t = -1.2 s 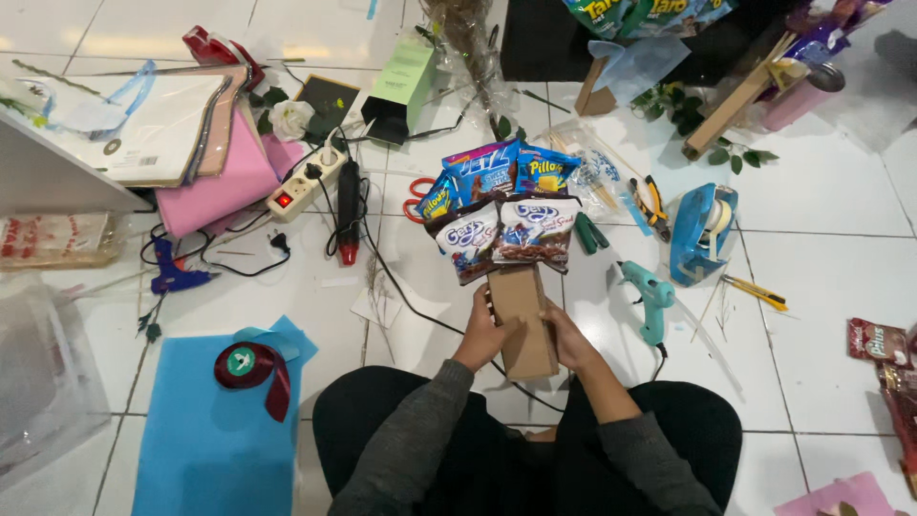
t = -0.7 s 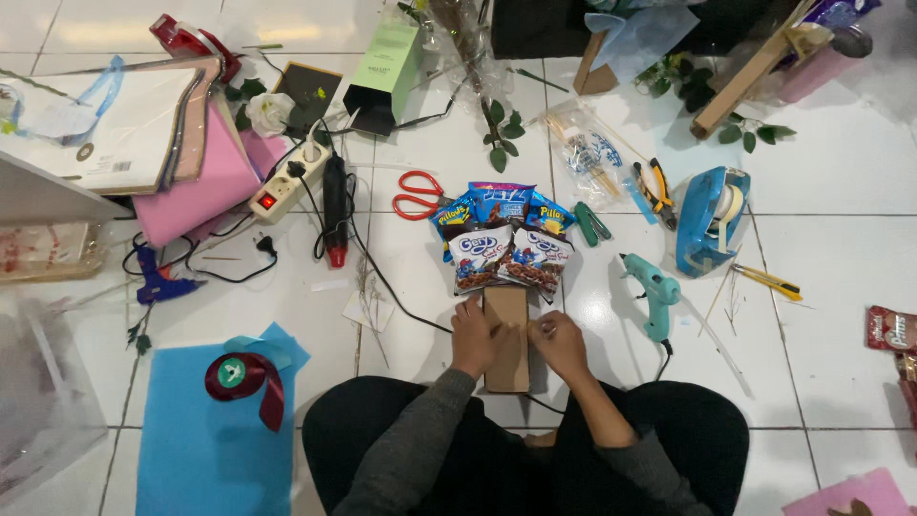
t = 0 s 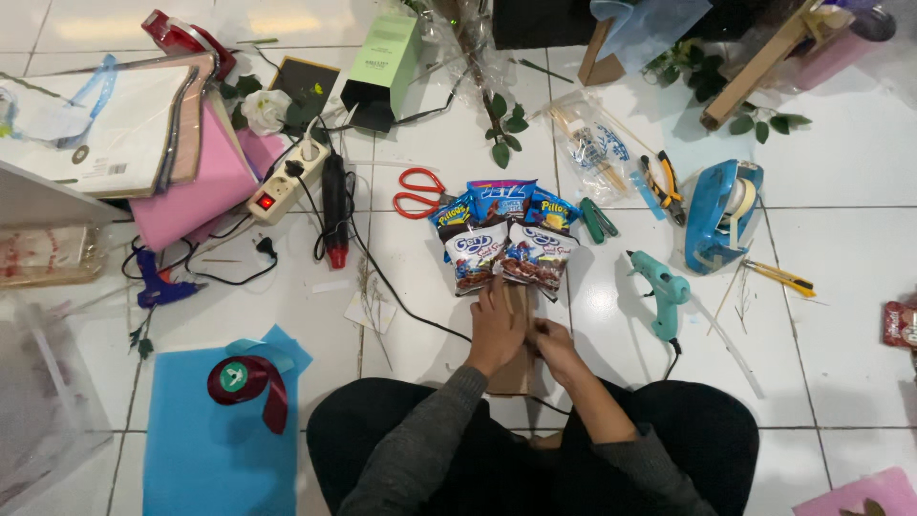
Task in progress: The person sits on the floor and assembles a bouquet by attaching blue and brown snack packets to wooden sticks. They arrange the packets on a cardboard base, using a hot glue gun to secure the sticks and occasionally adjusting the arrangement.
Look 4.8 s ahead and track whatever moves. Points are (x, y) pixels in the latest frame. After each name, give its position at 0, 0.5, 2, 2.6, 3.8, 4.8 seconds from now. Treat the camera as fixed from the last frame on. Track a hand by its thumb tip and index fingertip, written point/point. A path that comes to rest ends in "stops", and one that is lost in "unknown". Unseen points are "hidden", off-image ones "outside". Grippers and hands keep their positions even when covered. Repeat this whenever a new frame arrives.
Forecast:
snack packet bouquet with cardboard base: (506, 267) (500, 268) (478, 300) stops
left hand: (519, 320)/(498, 275) (347, 262)/(377, 263) (438, 255)/(432, 249) (439, 255)/(434, 249) (437, 247)/(435, 253) (426, 244)/(423, 257)
right hand: (518, 328)/(523, 320) (567, 302)/(578, 299) (453, 253)/(444, 252) (455, 253)/(447, 258) (441, 242)/(442, 240) (442, 256)/(443, 254)

